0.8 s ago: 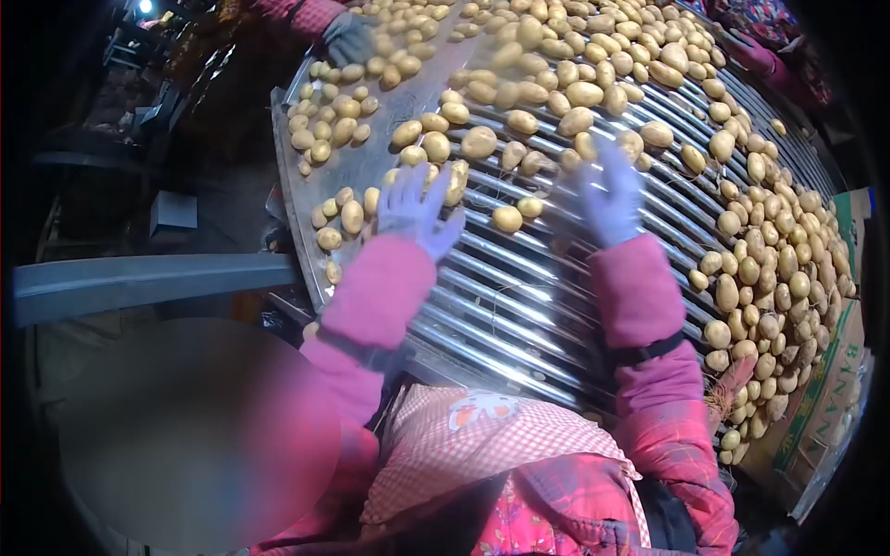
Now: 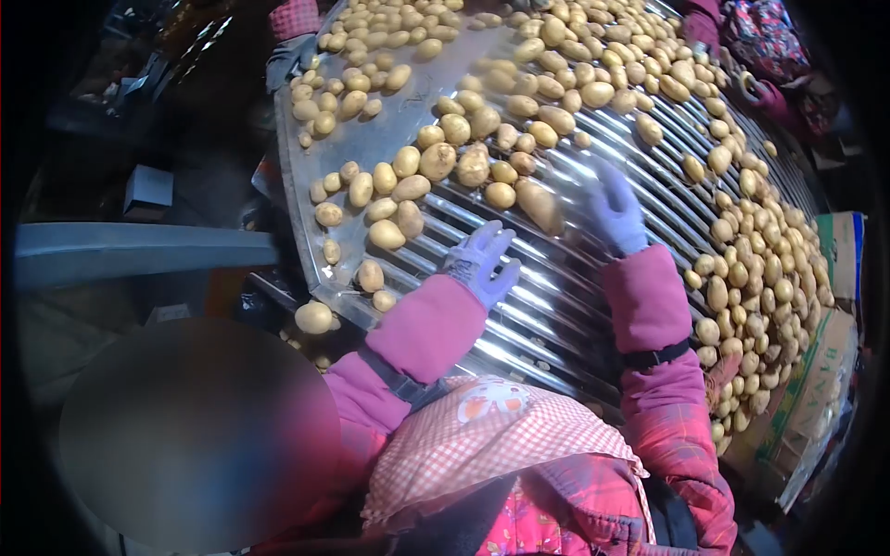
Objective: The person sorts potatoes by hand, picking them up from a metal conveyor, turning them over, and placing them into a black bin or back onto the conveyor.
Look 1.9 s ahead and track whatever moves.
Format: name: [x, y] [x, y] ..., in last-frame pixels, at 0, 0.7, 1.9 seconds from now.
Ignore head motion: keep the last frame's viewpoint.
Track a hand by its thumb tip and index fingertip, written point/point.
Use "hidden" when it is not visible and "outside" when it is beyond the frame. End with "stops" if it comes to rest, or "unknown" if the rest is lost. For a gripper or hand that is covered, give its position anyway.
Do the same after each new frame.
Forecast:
long tan potato: [538, 206] [506, 207] [414, 225]
rough blemished potato: [473, 165] [473, 165] [461, 230]
left hand: [511, 265]/[506, 234] [464, 224]/[474, 218] [435, 206]/[458, 189]
right hand: [582, 188]/[588, 164] [508, 203]/[529, 173] [560, 197]/[565, 176]

